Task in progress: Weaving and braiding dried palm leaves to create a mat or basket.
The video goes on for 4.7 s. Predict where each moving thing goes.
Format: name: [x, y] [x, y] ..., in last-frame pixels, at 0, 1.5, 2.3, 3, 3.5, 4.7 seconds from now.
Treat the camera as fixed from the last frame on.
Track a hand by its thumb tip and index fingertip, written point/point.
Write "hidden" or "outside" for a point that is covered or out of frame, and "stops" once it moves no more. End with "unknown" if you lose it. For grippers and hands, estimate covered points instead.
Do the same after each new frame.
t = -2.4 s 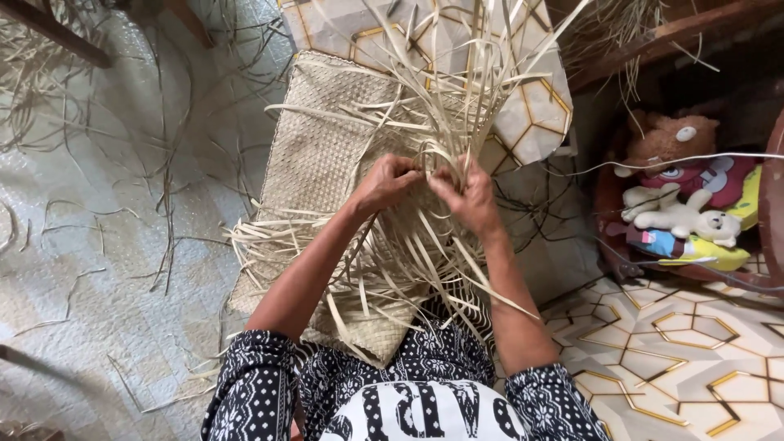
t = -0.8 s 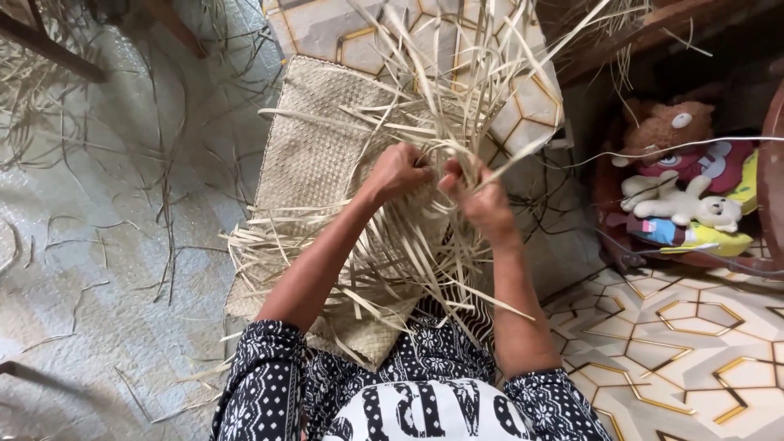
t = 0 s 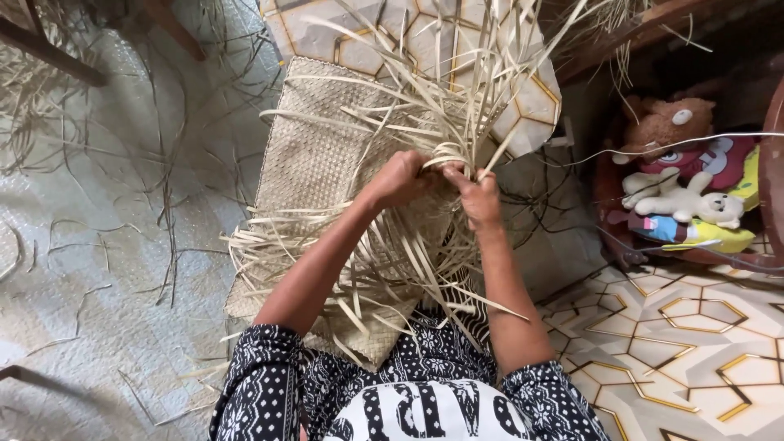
left hand: [434, 184]/[432, 187] [446, 185]/[443, 187] [442, 181]/[435, 180] [440, 183]/[441, 180] [444, 182]/[440, 178] [436, 165]/[433, 165]
right hand: [437, 171]/[444, 172] [449, 166]/[462, 151] [459, 193]/[460, 187] [457, 166]/[471, 158] [456, 190]/[476, 164] [556, 310]/[565, 292]

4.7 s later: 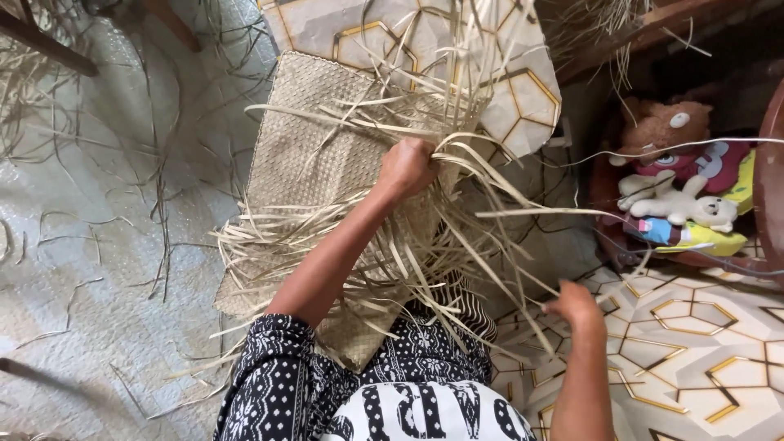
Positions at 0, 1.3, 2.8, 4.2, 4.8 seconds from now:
left hand: [436, 166]/[432, 165] [438, 178]/[438, 166] [380, 174]/[389, 174] [398, 185]/[398, 184] [401, 183]/[405, 180]
right hand: [551, 312]/[560, 294] [454, 177]/[445, 170] [421, 231]/[416, 230] [400, 194]/[400, 193] [405, 169]/[411, 159]

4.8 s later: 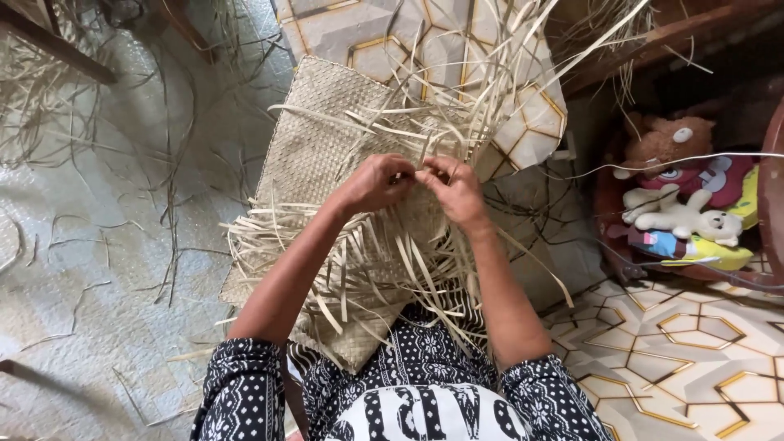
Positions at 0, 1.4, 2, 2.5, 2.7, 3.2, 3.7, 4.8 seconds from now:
left hand: [409, 187]/[413, 184] [429, 141]/[441, 150] [400, 160]/[394, 167] [388, 183]/[388, 182] [387, 178]/[390, 180] [390, 182]/[394, 183] [400, 185]/[404, 184] [407, 182]/[399, 183]
right hand: [414, 172]/[419, 163] [432, 227]/[431, 207] [453, 230]/[454, 228] [446, 196]/[440, 197] [444, 200]/[442, 192] [496, 196]/[459, 187] [530, 205]/[465, 187] [431, 192]/[432, 203]

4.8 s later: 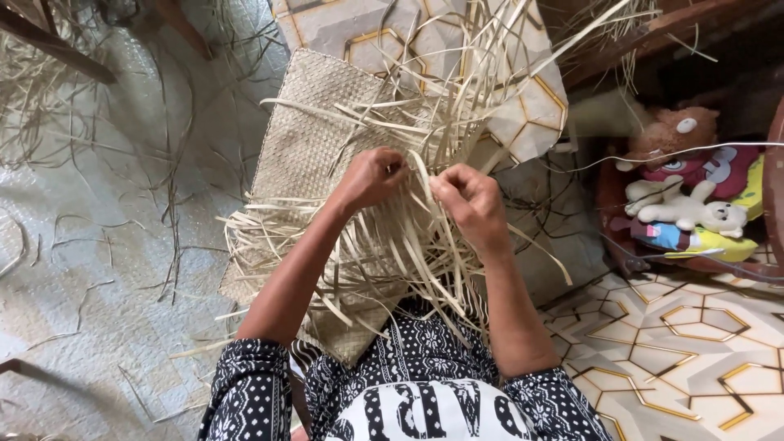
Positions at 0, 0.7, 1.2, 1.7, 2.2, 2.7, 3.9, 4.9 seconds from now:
left hand: [407, 177]/[399, 178] [408, 178]/[405, 178] [412, 179]/[402, 181] [423, 179]/[412, 181] [423, 178]/[418, 180] [423, 180]/[416, 181] [432, 181]/[439, 184] [437, 185]/[441, 188]
right hand: [430, 186]/[432, 198] [427, 151]/[430, 147] [415, 180]/[423, 177] [420, 194]/[424, 197] [438, 168]/[434, 165] [424, 170]/[429, 163] [452, 180]/[452, 178] [446, 182]/[444, 197]

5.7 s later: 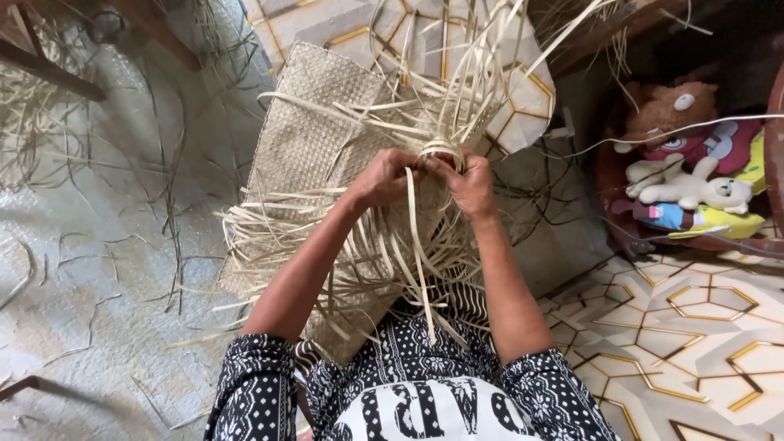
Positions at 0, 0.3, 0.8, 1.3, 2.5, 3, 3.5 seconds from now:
right hand: [419, 166]/[426, 162] [421, 188]/[434, 188] [440, 173]/[446, 172] [432, 175]/[444, 165] [430, 168]/[445, 158] [424, 184]/[439, 191] [450, 179]/[453, 179]

